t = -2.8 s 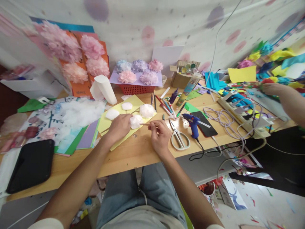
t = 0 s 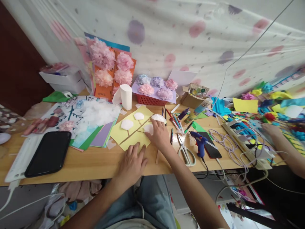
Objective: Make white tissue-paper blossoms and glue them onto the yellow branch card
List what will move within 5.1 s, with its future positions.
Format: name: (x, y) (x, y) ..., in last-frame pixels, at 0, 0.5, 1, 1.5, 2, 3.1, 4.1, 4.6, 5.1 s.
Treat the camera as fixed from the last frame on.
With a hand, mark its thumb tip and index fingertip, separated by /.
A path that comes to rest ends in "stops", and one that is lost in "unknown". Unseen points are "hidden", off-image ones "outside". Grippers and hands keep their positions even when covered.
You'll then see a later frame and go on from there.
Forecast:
blue hot glue gun: (200, 142) (200, 142) (199, 140) (180, 143) (156, 147) (157, 142) (155, 142) stops
left hand: (145, 158)/(146, 146) (146, 161)/(145, 147) (151, 163)/(150, 150) (151, 167)/(149, 153) stops
right hand: (147, 131)/(150, 120) (196, 150)/(196, 149) (194, 143)/(196, 144) unknown

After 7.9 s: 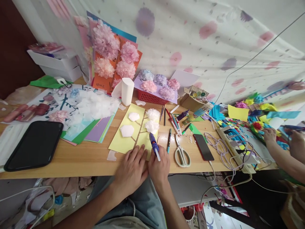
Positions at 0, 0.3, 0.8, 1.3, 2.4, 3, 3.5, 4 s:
left hand: (148, 166)/(148, 152) (148, 167)/(149, 151) (148, 168)/(148, 151) (150, 174)/(149, 152) (156, 161)/(163, 154) (158, 159)/(162, 156) (159, 159)/(162, 156) (161, 164)/(166, 156)

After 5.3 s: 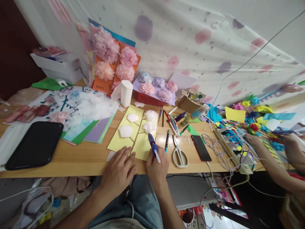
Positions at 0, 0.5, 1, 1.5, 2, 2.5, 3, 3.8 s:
blue hot glue gun: (153, 144) (157, 146) (201, 148) (197, 145) (196, 146) stops
small white tissue-paper petal: hidden hidden hidden hidden hidden hidden (88, 103) (145, 131)
left hand: (133, 164)/(135, 153) (136, 168)/(137, 155) (136, 178)/(139, 163) (136, 175)/(139, 159) (130, 174)/(135, 158) (95, 115)/(91, 110) (88, 103)/(88, 103) (151, 129)/(146, 133)
right hand: (153, 151)/(152, 147) (156, 153)/(155, 148) (195, 150)/(195, 149) (192, 147)/(191, 149) (190, 148)/(192, 149) (196, 158)/(205, 157) (193, 173)/(197, 172) (146, 130)/(146, 131)

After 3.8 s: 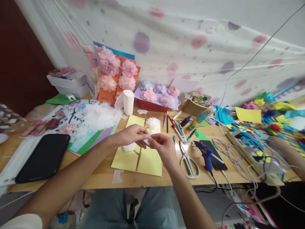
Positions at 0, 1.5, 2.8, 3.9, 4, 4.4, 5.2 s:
small white tissue-paper petal: (148, 139) (147, 146) (149, 147) (151, 147) (151, 146) (151, 147) (144, 138)
left hand: (154, 137)/(149, 141) (149, 146)/(150, 141) (151, 147)/(149, 147) (153, 150)/(150, 150) (153, 150)/(149, 151) (154, 152)/(150, 151) (144, 141)/(141, 141)
right hand: (148, 138)/(150, 139) (147, 147)/(149, 147) (150, 146)/(150, 144) (153, 148)/(156, 149) (153, 148)/(156, 149) (153, 148)/(156, 149) (168, 165)/(166, 163)

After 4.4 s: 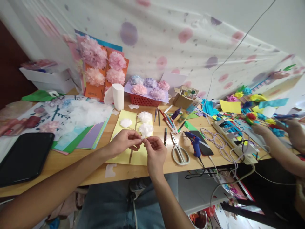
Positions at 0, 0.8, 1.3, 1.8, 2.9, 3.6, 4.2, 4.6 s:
wooden craft stick: hidden hidden hidden hidden hidden hidden (156, 158) (172, 161)
small white tissue-paper petal: (143, 137) (135, 130) (137, 132) (140, 135) (133, 128) (141, 133) (137, 136) (141, 133)
left hand: (145, 141)/(142, 142) (135, 133)/(132, 133) (137, 135)/(134, 135) (137, 138)/(136, 139) (132, 129)/(130, 130) (139, 135)/(138, 136) (133, 138)/(135, 140) (138, 136)/(139, 137)
right hand: (145, 138)/(147, 140) (159, 153)/(158, 152) (198, 162)/(197, 169) (161, 162)/(161, 166) (162, 155)/(160, 152) (153, 174)/(151, 160) (158, 176)/(155, 166) (179, 174)/(176, 172)

